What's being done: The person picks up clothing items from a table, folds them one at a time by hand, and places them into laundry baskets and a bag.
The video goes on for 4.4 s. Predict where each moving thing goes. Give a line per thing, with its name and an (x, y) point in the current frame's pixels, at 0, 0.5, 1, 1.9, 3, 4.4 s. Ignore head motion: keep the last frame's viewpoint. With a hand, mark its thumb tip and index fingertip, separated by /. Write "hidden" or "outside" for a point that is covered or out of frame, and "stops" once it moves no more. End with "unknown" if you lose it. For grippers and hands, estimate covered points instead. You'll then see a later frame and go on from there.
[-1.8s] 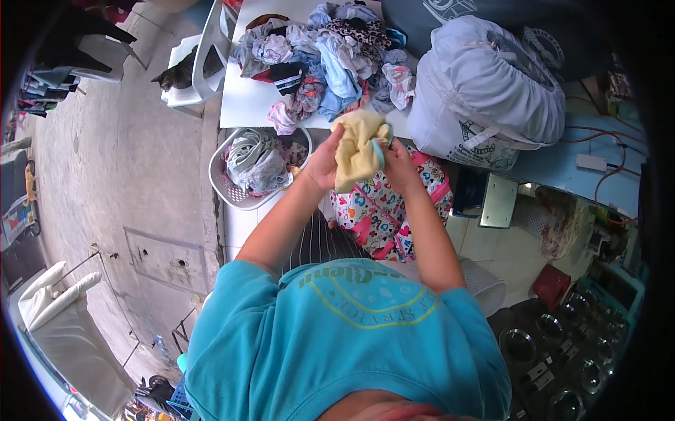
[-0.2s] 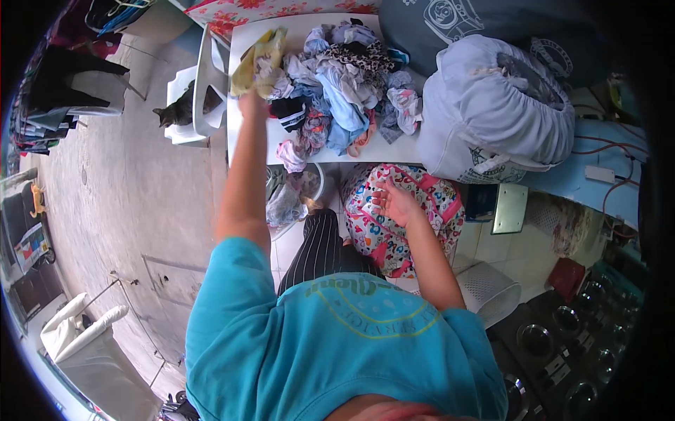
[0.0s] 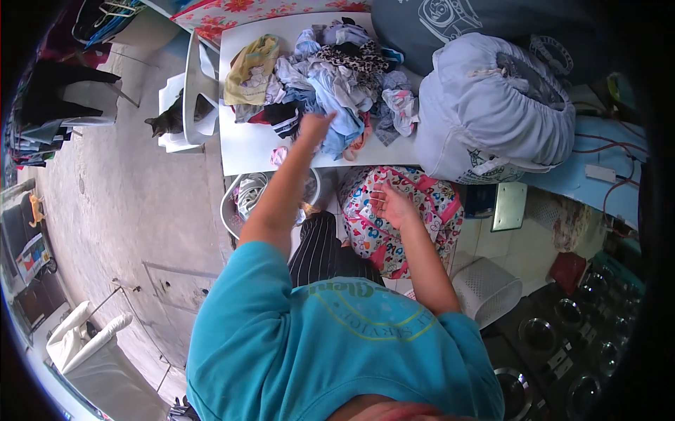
pale blue garment: (335, 95) (376, 119) (378, 152) (370, 164) (359, 195) (330, 170)
left hand: (331, 113)/(325, 121) (367, 129)/(375, 113) (359, 207)/(363, 195) (374, 331)/(363, 296) (322, 326)/(304, 316) (312, 298)/(295, 262)
right hand: (384, 184)/(375, 186) (416, 147)/(399, 143) (407, 148)/(411, 111) (367, 324)/(392, 299) (321, 346)/(346, 323) (312, 242)/(294, 228)

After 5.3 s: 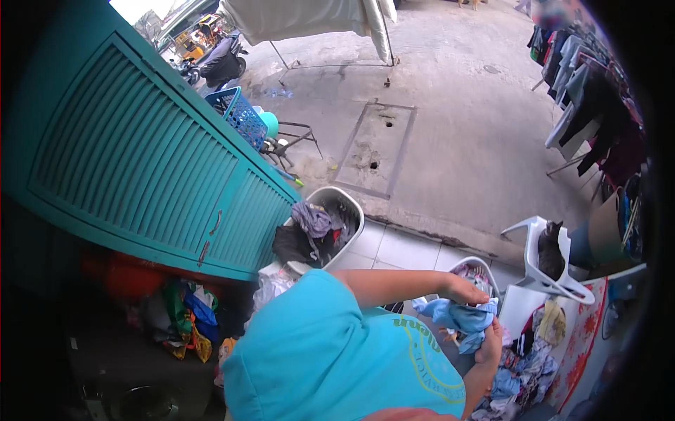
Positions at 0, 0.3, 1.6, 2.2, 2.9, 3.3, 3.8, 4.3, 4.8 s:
pale blue garment: (464, 318) (461, 264) (502, 186) (519, 209) (541, 256) (551, 278) (549, 298) (522, 294) (504, 306)
left hand: (488, 301)/(486, 308) (479, 250)/(481, 256) (458, 150)/(483, 152) (473, 145)/(485, 154) (550, 252)/(547, 258) (534, 302)/(542, 301) (527, 333)/(525, 335) (543, 254)/(534, 275) (536, 237)/(529, 262)
right hand: (487, 316)/(483, 309) (483, 264)/(478, 259) (570, 244)/(565, 245) (569, 267)/(563, 270) (528, 254)/(522, 250) (535, 262)/(531, 256) (542, 281)/(539, 272) (517, 289)/(528, 280) (478, 384)/(477, 382)

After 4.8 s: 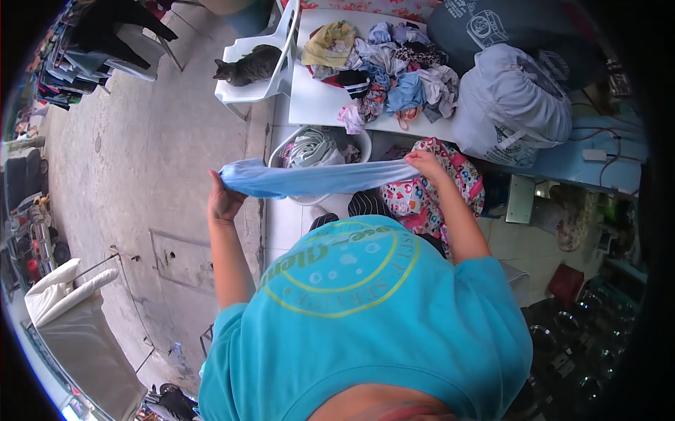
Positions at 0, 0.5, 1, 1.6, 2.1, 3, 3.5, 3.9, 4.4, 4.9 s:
pale blue garment: (301, 178) (302, 175) (330, 175) stops
light pink underwear: (351, 117) (348, 114) (339, 111) (341, 130) (337, 146) (328, 152) stops
blue camisole top: (405, 93) (405, 93) (405, 93) (405, 93) (405, 93) (403, 83) (397, 85) (371, 79) (335, 101) (332, 115)
left hand: (209, 171)/(242, 162) (280, 150)/(297, 151) (336, 126)/(325, 105) (325, 140)/(323, 137) (302, 124)/(316, 121) (384, 86)/(387, 87) (354, 68)/(360, 71) (322, 82)/(332, 74) (329, 94)/(320, 91) (302, 109)/(308, 107)
right hand: (406, 158)/(404, 157) (347, 134)/(348, 124) (356, 93)/(344, 92) (352, 111)/(346, 113) (364, 115)/(353, 118) (437, 74)/(431, 66) (433, 83)/(436, 69) (415, 87)/(416, 68) (343, 103)/(346, 96) (357, 86)/(352, 89)

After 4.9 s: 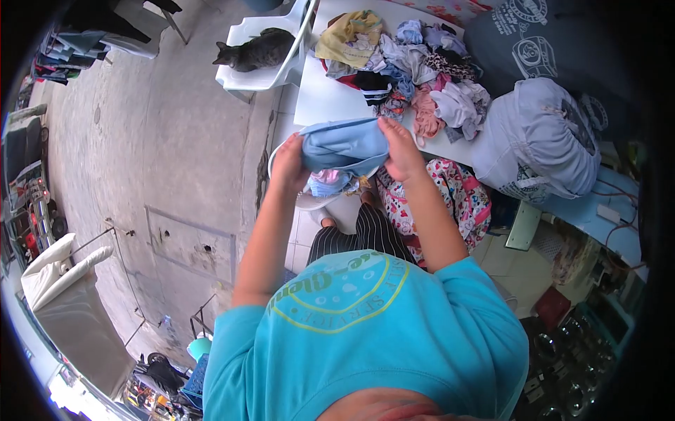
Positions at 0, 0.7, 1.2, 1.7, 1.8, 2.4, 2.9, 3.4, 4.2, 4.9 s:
blue camisole top: (343, 145) (326, 158) (327, 163) (333, 157) (332, 164) (329, 164) (339, 29) (350, 46) stops
grey shorts with red truck print: (393, 104) (393, 104) (393, 104) (393, 104) (393, 104) (393, 104) (393, 104) (407, 96) (373, 119) (278, 163)
left hand: (307, 135)/(315, 134) (297, 175)/(304, 152) (288, 176)/(297, 161) (292, 164)/(309, 161) (296, 167)/(309, 164) (324, 135)/(324, 128) (345, 37)/(329, 28) (371, 139)/(366, 130) (367, 112)/(378, 113) (228, 160)/(235, 149)
right hand: (379, 119)/(372, 121) (371, 126)/(339, 128) (351, 144)/(318, 153) (370, 174)/(363, 154) (386, 163)/(383, 151) (373, 168)/(371, 171) (402, 131)/(400, 126) (413, 105)/(409, 96) (407, 122)/(383, 128) (349, 114)/(339, 123)

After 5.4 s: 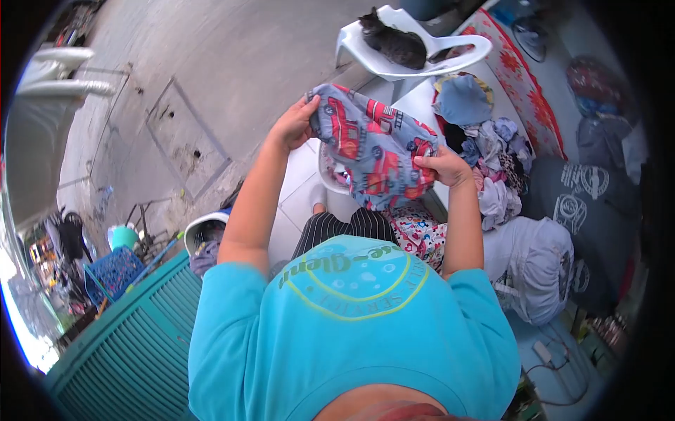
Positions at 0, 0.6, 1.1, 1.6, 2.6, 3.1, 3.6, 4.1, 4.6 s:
grey shorts with red truck print: (371, 147) (322, 125) (300, 181) (212, 249) stops
black briefs with striped waistband: (454, 137) (454, 137) (454, 137) (454, 137) (452, 141) (464, 154) (422, 153) (425, 156) (446, 173)
slate blue briefs: (469, 152) (469, 152) (469, 152) (469, 152) (469, 152) (469, 152) (468, 165) (492, 168) (483, 162)
left hand: (317, 94)/(328, 93) (302, 194)/(302, 176) (245, 230)/(247, 235) (191, 274)/(195, 275) (367, 211)/(364, 199) (442, 169)/(453, 158) (421, 153)/(423, 140) (446, 163)/(443, 169) (441, 139)/(446, 143)
right hand: (419, 159)/(409, 147) (354, 140)/(348, 134) (311, 142)/(325, 133) (382, 185)/(387, 184) (444, 166)/(449, 161) (449, 180)/(449, 176) (474, 172)/(481, 176) (508, 183)/(501, 172) (508, 192)/(506, 183)

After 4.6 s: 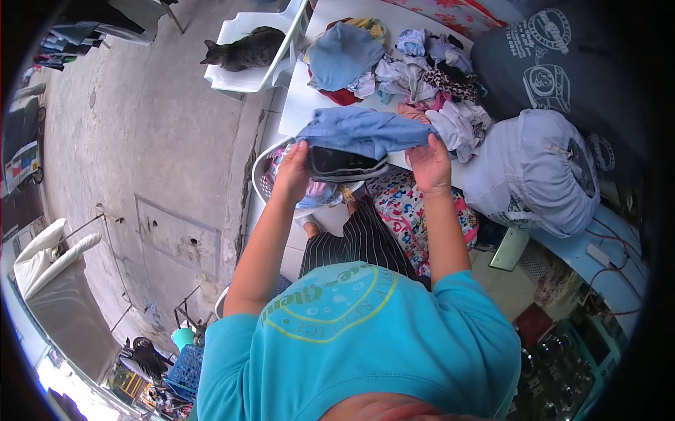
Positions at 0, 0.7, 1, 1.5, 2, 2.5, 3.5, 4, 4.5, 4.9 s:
black briefs with striped waistband: (345, 165) (290, 181) (259, 205) (215, 285) (218, 315) hidden hidden hidden hidden hidden
slate blue briefs: (366, 132) (290, 155) (274, 169) (204, 264) (208, 326) (218, 380) hidden hidden hidden hidden
peach camisole top: (413, 113) (416, 129) (410, 120) (399, 117) (296, 142) (226, 230) (276, 201) (291, 164) (288, 170) (335, 145)
bright pink underwear: (438, 101) (438, 101) (438, 101) (381, 125) (292, 142) (244, 237) (268, 211) (242, 219) (251, 228) (258, 224)
left hand: (305, 143)/(317, 139) (270, 162)/(273, 170) (238, 202)/(241, 204) (195, 280)/(196, 287) (205, 349)/(203, 350) (203, 312)/(190, 301) (217, 223)/(227, 213) (208, 204)/(223, 192) (228, 213)/(242, 189) (253, 206)/(255, 193)
right hand: (432, 137)/(423, 126) (413, 143)/(426, 140) (413, 131)/(413, 126) (424, 125)/(418, 107) (321, 151)/(302, 126) (237, 221)/(214, 224) (299, 193)/(283, 188) (363, 124)/(352, 125) (361, 120)/(340, 105) (339, 105)/(317, 120)

